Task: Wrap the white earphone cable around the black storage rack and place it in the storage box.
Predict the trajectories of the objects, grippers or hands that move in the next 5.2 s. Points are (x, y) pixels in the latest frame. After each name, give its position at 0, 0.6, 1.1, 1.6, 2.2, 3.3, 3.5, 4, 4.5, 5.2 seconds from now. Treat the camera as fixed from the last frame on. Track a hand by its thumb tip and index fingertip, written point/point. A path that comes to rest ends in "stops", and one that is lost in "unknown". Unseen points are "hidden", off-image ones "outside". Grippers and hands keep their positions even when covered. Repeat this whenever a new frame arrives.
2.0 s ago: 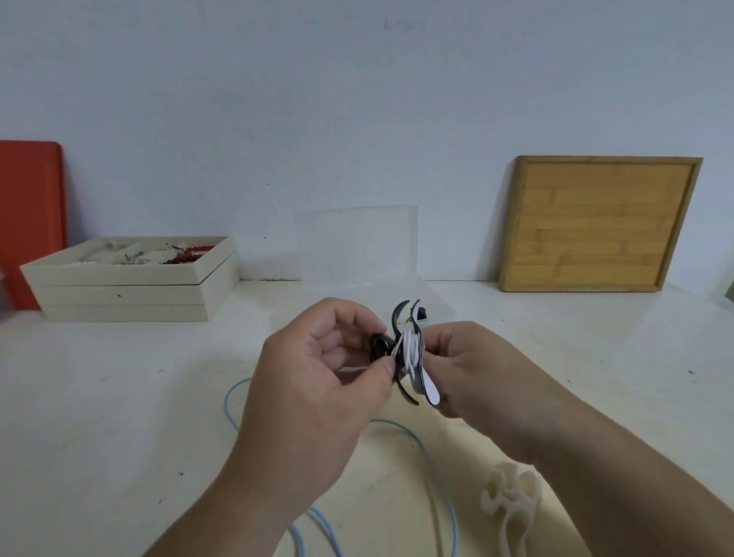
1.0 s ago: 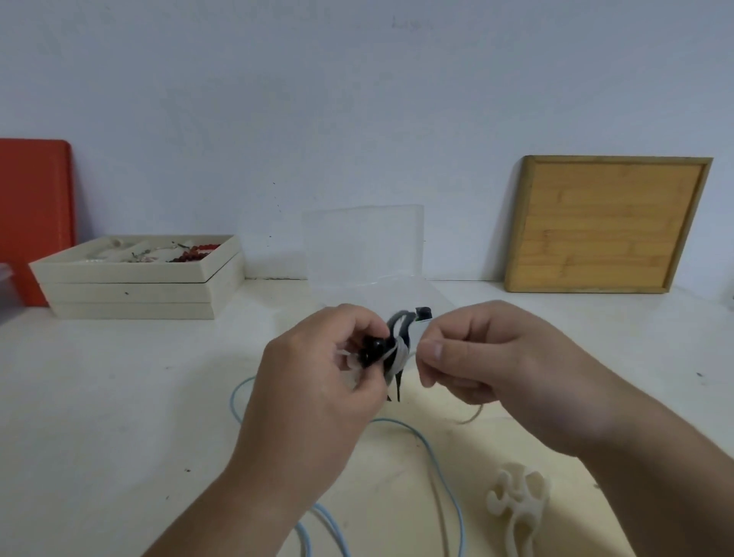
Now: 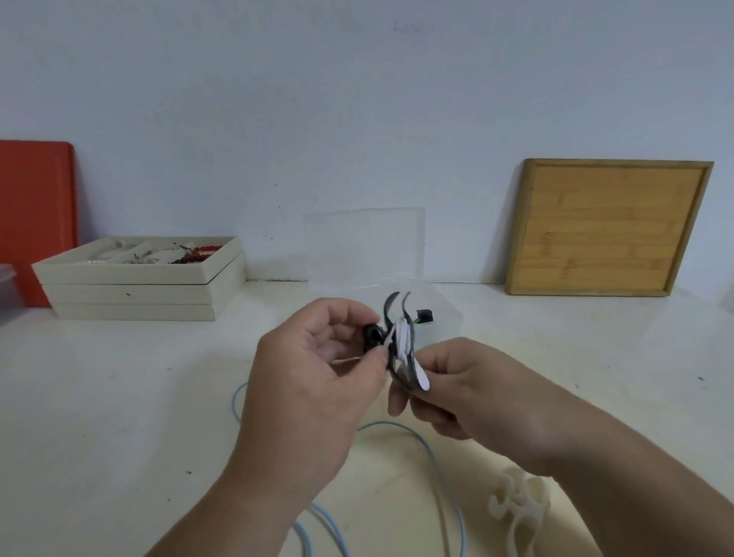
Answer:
black cable winder rack: (396, 342) (387, 357) (418, 374) (394, 337) (369, 335) (377, 335) (371, 338) (411, 377) (429, 376) (377, 350)
white earphones: (403, 340) (394, 362) (428, 371) (401, 335) (378, 335) (385, 333) (379, 341) (422, 377) (437, 374) (384, 359)
left hand: (386, 351)/(385, 329) (386, 369)/(393, 350) (410, 383)/(420, 348) (398, 352)/(385, 325) (365, 343)/(368, 324) (377, 343)/(372, 323) (377, 345)/(372, 326) (409, 384)/(418, 357) (422, 389)/(423, 355) (371, 365)/(386, 342)
right hand: (394, 371)/(399, 421) (405, 376)/(413, 417) (444, 302)/(447, 339) (396, 362)/(414, 417) (416, 366)/(427, 415) (392, 382)/(401, 432) (397, 377)/(409, 426) (447, 309)/(448, 342) (439, 329)/(443, 361) (395, 369)/(402, 408)

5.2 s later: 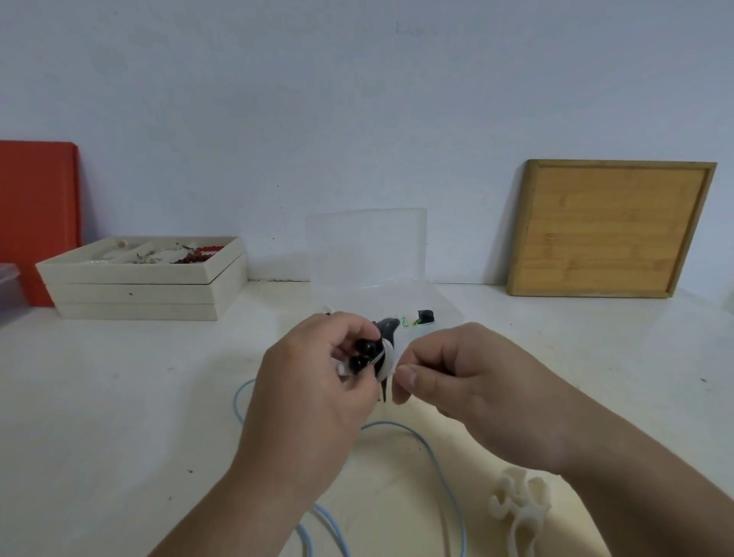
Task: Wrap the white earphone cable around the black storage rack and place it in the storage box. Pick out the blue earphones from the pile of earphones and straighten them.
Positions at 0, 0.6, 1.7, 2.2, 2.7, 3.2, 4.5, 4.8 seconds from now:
black cable winder rack: (378, 350) (400, 355) (375, 352) (379, 335) (390, 337) (383, 354) (383, 321) (379, 319)
white earphones: (385, 359) (412, 366) (367, 352) (367, 348) (383, 354) (377, 366) (393, 321) (385, 316)
left hand: (372, 365)/(387, 342) (410, 375)/(432, 322) (379, 350)/(389, 329) (389, 342)/(375, 320) (381, 337)/(382, 337) (366, 359)/(358, 345) (373, 300)/(393, 315) (351, 309)/(385, 301)
right hand: (396, 369)/(403, 408) (415, 332)/(444, 379) (395, 344)/(399, 348) (383, 352)/(403, 357) (388, 353)/(394, 340) (393, 368)/(406, 357) (447, 341)/(439, 346) (443, 345)/(436, 351)

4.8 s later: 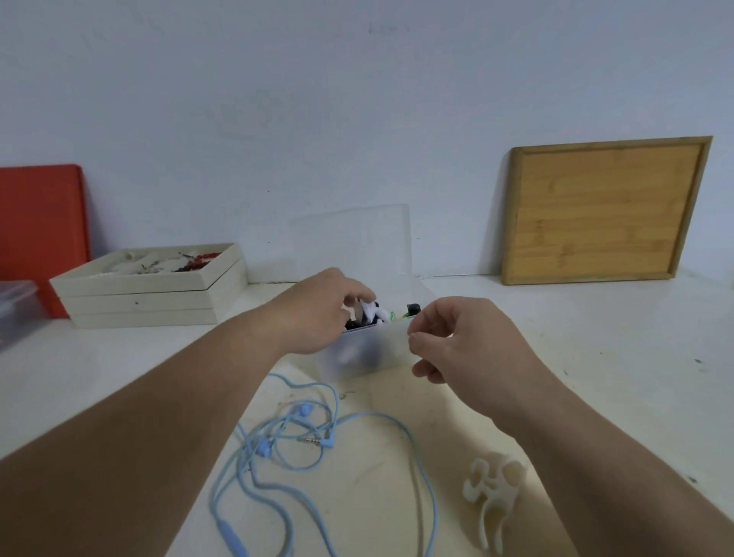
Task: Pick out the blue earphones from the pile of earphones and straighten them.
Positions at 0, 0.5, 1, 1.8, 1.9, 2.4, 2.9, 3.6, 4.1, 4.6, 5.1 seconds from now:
blue earphones: (304, 446) (298, 453) (270, 431) (277, 375) (272, 380) (245, 409) (249, 356) (313, 403) (315, 401) (285, 350) (294, 358)
left hand: (336, 307)/(371, 297) (326, 290)/(345, 274) (320, 372)/(331, 368) (226, 298)/(239, 288) (215, 296)/(230, 284) (179, 317)/(148, 318) (147, 327)/(141, 333) (309, 397)/(330, 367) (319, 390)/(317, 392) (266, 328)/(275, 344) (256, 324)/(251, 349)
right hand: (419, 337)/(411, 343) (386, 429)/(373, 408) (415, 305)/(429, 311) (465, 345)/(470, 355) (460, 361)/(466, 372) (518, 329)/(505, 339) (596, 330)/(585, 313) (368, 402)/(358, 393) (403, 379)/(392, 388) (498, 241)/(523, 283) (616, 237)/(614, 281)

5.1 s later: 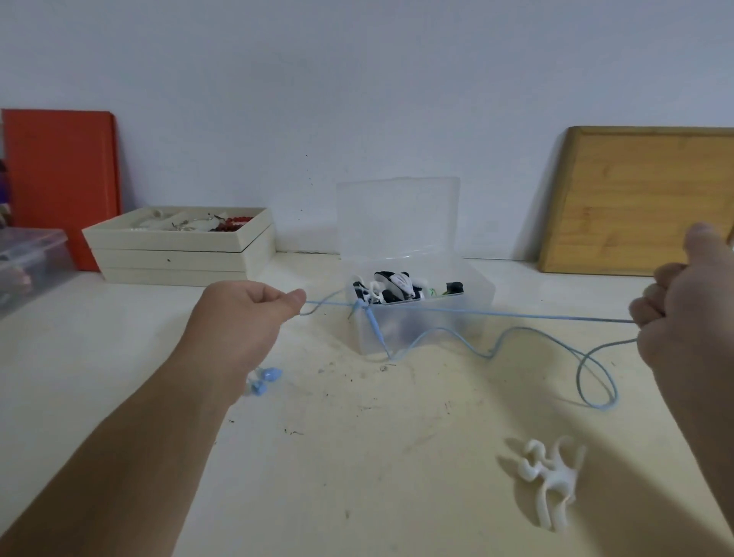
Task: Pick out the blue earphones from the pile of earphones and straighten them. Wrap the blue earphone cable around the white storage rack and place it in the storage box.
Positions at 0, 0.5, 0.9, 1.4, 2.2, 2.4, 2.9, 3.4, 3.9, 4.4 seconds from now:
blue earphones: (373, 319) (372, 364) (379, 370) (407, 390) (501, 348) (480, 359) (465, 370) (464, 371) (483, 386) (482, 393)
white cable winder rack: (553, 474) (553, 474) (553, 474) (553, 474) (553, 474) (553, 474) (554, 484) (536, 479) (406, 307) (436, 331)
left hand: (305, 288)/(298, 313) (344, 290)/(338, 316) (360, 298)/(359, 319) (365, 291)/(368, 311) (340, 318)/(320, 343) (378, 348)/(387, 306) (560, 460)/(577, 445) (553, 493)/(572, 437) (411, 313)/(416, 291) (455, 342)/(457, 314)
right hand: (701, 224)/(695, 270) (460, 329)/(461, 333) (365, 383)/(399, 410) (450, 381)/(487, 377) (576, 228)/(589, 251) (493, 273)/(487, 307) (493, 301)/(478, 322) (493, 297)/(476, 320) (462, 339)/(461, 365) (452, 304)/(461, 341)

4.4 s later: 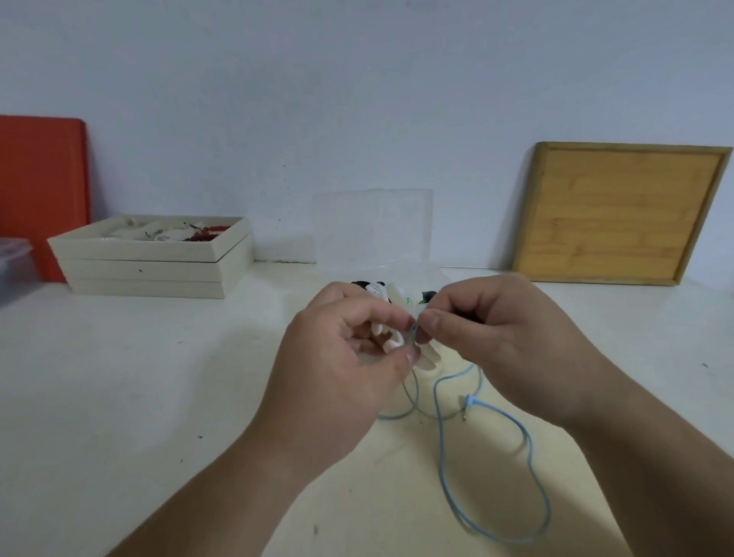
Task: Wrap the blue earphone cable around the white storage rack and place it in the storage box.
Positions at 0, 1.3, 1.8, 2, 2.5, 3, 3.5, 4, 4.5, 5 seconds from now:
blue earphones: (447, 402) (502, 334) (471, 404) (457, 407) (484, 402) (381, 306) (372, 314) (394, 326) (429, 364) (374, 314)
white cable winder rack: (404, 341) (395, 378) (392, 368) (389, 367) (403, 370) (380, 315) (378, 314) (372, 327) (424, 369) (374, 312)
left hand: (422, 352)/(424, 324) (390, 376)/(407, 350) (385, 363)/(404, 336) (384, 366)/(405, 337) (396, 386)/(404, 350) (379, 321)/(359, 284) (367, 309)/(335, 292) (371, 339)/(379, 312) (419, 392)/(418, 339) (368, 319)/(354, 285)
right hand: (419, 314)/(428, 351) (580, 258)/(569, 268) (400, 375)/(392, 323) (429, 367)/(438, 373) (437, 321)/(454, 330) (378, 346)/(374, 388) (371, 358)/(369, 402) (413, 323)/(421, 356) (440, 288)/(446, 320) (392, 356)/(386, 391)

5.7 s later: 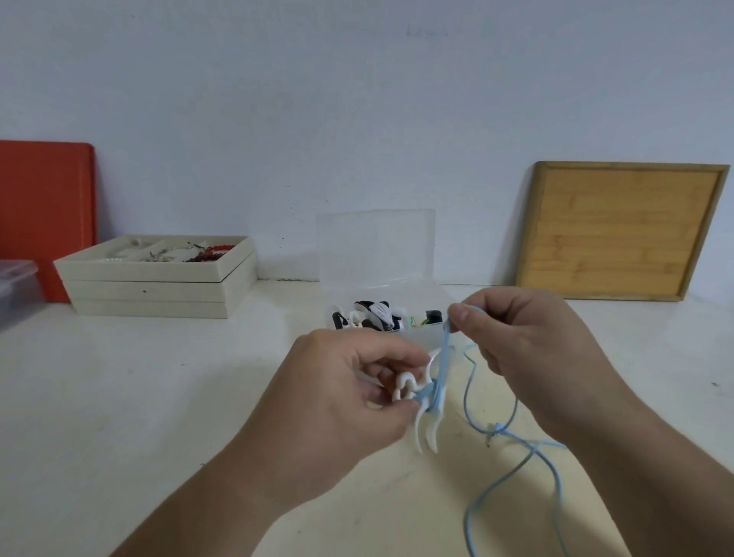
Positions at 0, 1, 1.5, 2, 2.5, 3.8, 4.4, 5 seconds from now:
blue earphones: (436, 393) (407, 362) (435, 394) (393, 330) (371, 329) (429, 386) (384, 331) (381, 337)
white cable winder rack: (424, 396) (395, 363) (420, 398) (385, 331) (365, 331) (421, 387) (378, 335) (376, 338)
left hand: (412, 404)/(438, 367) (384, 369)/(408, 334) (408, 406)/(435, 369) (387, 341)/(375, 294) (358, 339)/(363, 296) (409, 398)/(429, 350) (372, 344)/(372, 298) (372, 346)/(375, 302)
right hand: (448, 307)/(447, 336) (414, 355)/(429, 379) (449, 318)/(451, 329) (408, 354)/(406, 397) (393, 397)/(398, 417) (441, 323)/(441, 336) (407, 409)/(395, 423) (402, 399)/(395, 424)

